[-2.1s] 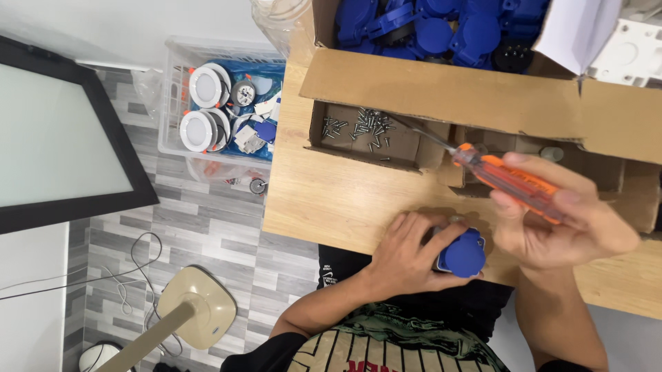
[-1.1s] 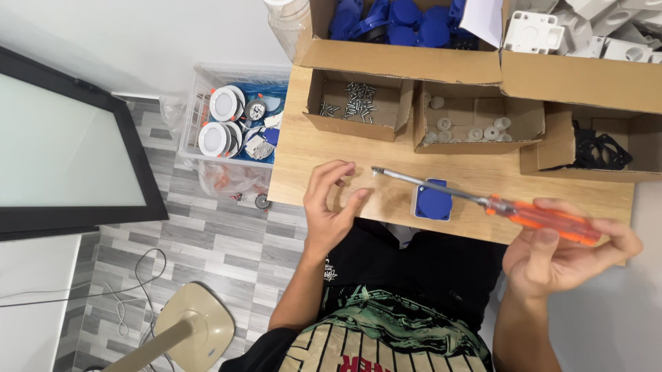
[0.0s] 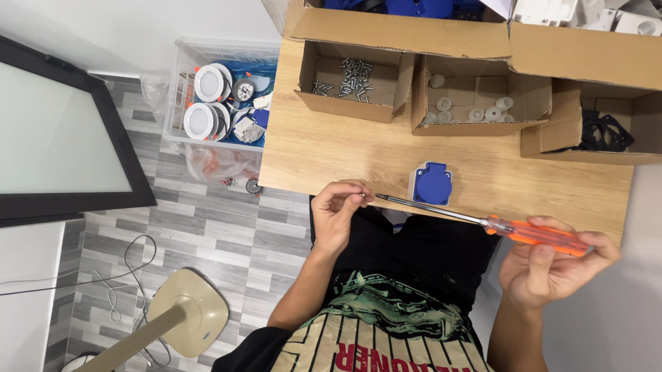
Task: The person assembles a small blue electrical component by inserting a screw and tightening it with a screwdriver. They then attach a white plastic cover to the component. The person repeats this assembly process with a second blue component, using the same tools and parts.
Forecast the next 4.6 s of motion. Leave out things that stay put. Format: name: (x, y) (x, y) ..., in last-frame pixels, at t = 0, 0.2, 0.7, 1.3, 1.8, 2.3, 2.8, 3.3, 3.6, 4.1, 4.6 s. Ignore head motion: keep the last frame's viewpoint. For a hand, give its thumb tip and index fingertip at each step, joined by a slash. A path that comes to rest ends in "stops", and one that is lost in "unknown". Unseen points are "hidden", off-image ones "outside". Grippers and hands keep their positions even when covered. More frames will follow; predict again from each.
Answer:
orange-handled screwdriver: (496, 225) (497, 226) (495, 233) (569, 247) (578, 221) (544, 209) (532, 211) (527, 214) (519, 215) stops
small silver screw: (367, 194) (370, 196) (370, 197) (405, 224) (462, 198) (459, 202) stops
left hand: (362, 197)/(360, 191) (369, 198)/(367, 193) (370, 197)/(369, 194) (419, 240)/(417, 221) (436, 216)/(440, 162) stops
right hand: (548, 243)/(584, 239) (546, 244)/(581, 240) (538, 252)/(577, 254) (647, 271)/(648, 251) (660, 245)/(649, 216) (597, 227)/outside (509, 219)/(597, 188) (545, 238)/(586, 187) (493, 209)/(588, 186) (551, 231)/(588, 192) (525, 240)/(571, 193)

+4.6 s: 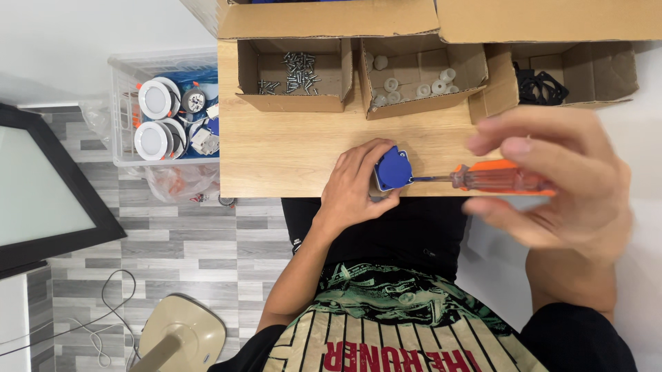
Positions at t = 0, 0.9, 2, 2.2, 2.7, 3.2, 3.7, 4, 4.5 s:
orange-handled screwdriver: (468, 178) (470, 192) (462, 182) (461, 184) (456, 187) (457, 187) (456, 180) stops
right hand: (478, 202)/(508, 148) (506, 212)/(508, 185) (467, 210)/(506, 154) (436, 208)/(493, 162) (455, 217)/(477, 154) (480, 210)/(477, 164) (433, 199)/(478, 147) (480, 205)/(469, 154) (438, 187)/(484, 150)

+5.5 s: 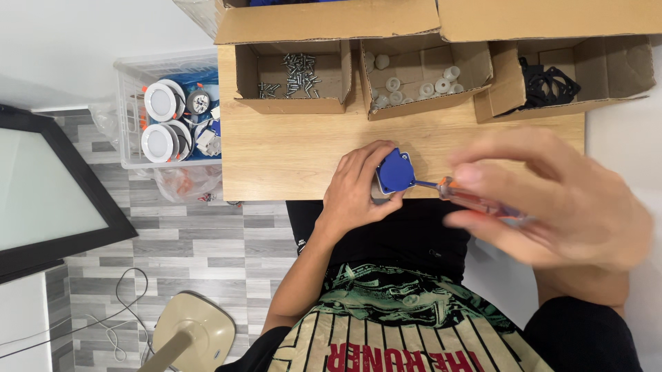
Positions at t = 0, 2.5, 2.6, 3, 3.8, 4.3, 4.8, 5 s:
orange-handled screwdriver: (452, 189) (452, 132) (421, 119) (382, 89) (498, 164) (485, 232) (485, 263) (484, 263)
small silver screw: hidden (310, 100) (310, 100) (313, 99) (342, 148) (344, 187) (358, 214) (360, 219)
left hand: (403, 191)/(393, 147) (401, 186)/(387, 151) (401, 182)/(386, 148) (399, 174)/(386, 144) (333, 186)/(319, 159) (344, 213)/(338, 209) (354, 241)/(350, 240) (359, 244)/(352, 244)
right hand: (457, 220)/(468, 176) (518, 128)/(487, 125) (467, 125)/(468, 118) (419, 111)/(442, 63) (570, 185)/(577, 154) (549, 256)/(609, 237) (538, 286)/(598, 271) (536, 283)/(590, 269)

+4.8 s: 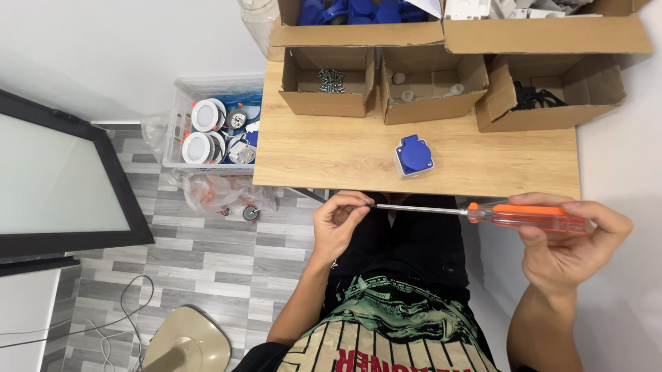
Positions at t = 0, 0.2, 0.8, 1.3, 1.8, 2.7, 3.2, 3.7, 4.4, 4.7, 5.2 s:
orange-handled screwdriver: (480, 213) (480, 216) (485, 216) (521, 218) (552, 192) (484, 130) (468, 126) (468, 124) (468, 140) (463, 132) (467, 139)
blue socket with white base: (414, 157) (414, 157) (414, 157) (414, 157) (408, 161) (403, 162) stops
small silver screw: (371, 206) (373, 212) (381, 213) (406, 223) (429, 192) (423, 162) stops
left hand: (367, 208)/(364, 206) (371, 214)/(365, 211) (382, 213)/(376, 209) (409, 214)/(406, 214) (400, 176)/(425, 144) (395, 180)/(414, 139) stops
right hand: (525, 227)/(575, 210) (525, 228)/(570, 214) (527, 229)/(567, 219) (572, 231)/(625, 200) (621, 198)/(616, 164) (515, 122)/(558, 78) (452, 132)/(507, 70) (502, 118)/(509, 61) (453, 134)/(495, 90) (480, 140)/(490, 76) (440, 144)/(498, 93)

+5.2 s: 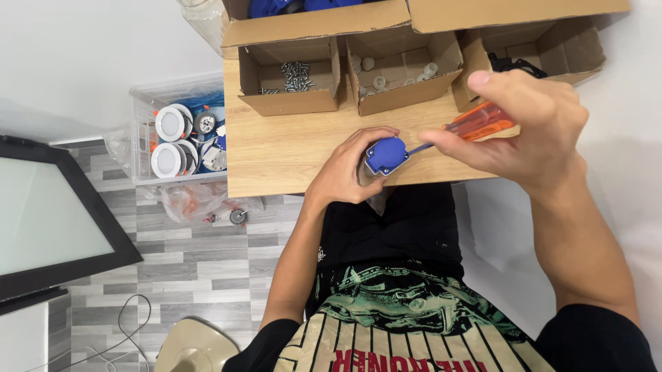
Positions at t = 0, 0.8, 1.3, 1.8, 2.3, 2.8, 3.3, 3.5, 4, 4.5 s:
orange-handled screwdriver: (451, 132) (442, 132) (438, 132) (437, 132) (437, 137) (435, 143) (440, 130) (440, 134) (432, 128) (497, 111)
right hand: (422, 138)/(480, 79) (420, 142)/(464, 78) (428, 135)/(457, 80) (454, 130)/(454, 68) (416, 136)/(448, 81) (450, 151)/(423, 114) (421, 133)/(449, 74) (454, 140)/(435, 80) (410, 131)/(450, 71) (522, 88)/(595, 27)

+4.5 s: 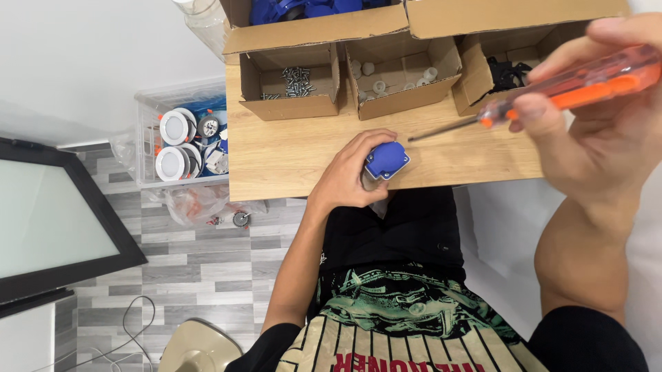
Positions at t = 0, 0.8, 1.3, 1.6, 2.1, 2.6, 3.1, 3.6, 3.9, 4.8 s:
orange-handled screwdriver: (494, 115) (481, 123) (463, 130) (440, 132) (433, 129) stops
blue socket with white base: (385, 162) (370, 142) (371, 142) (367, 143) (380, 138) (387, 149) (381, 150) (384, 151) (376, 152) (381, 146)
left hand: (384, 184)/(393, 140) (383, 153)/(378, 124) (389, 162)/(374, 121) (394, 156)/(356, 122) (389, 158)/(364, 123) (387, 170)/(372, 128) (386, 173)/(381, 132) (393, 176)/(379, 126) (389, 170)/(377, 121) (385, 165)/(370, 118)
right hand: (519, 92)/(590, 31) (512, 114)/(537, 102) (480, 140)/(504, 124) (458, 144)/(472, 131) (428, 154)/(438, 132) (396, 162)/(398, 125) (386, 183)/(397, 123) (399, 168)/(403, 125) (393, 177)/(403, 123) (387, 169)/(397, 131)

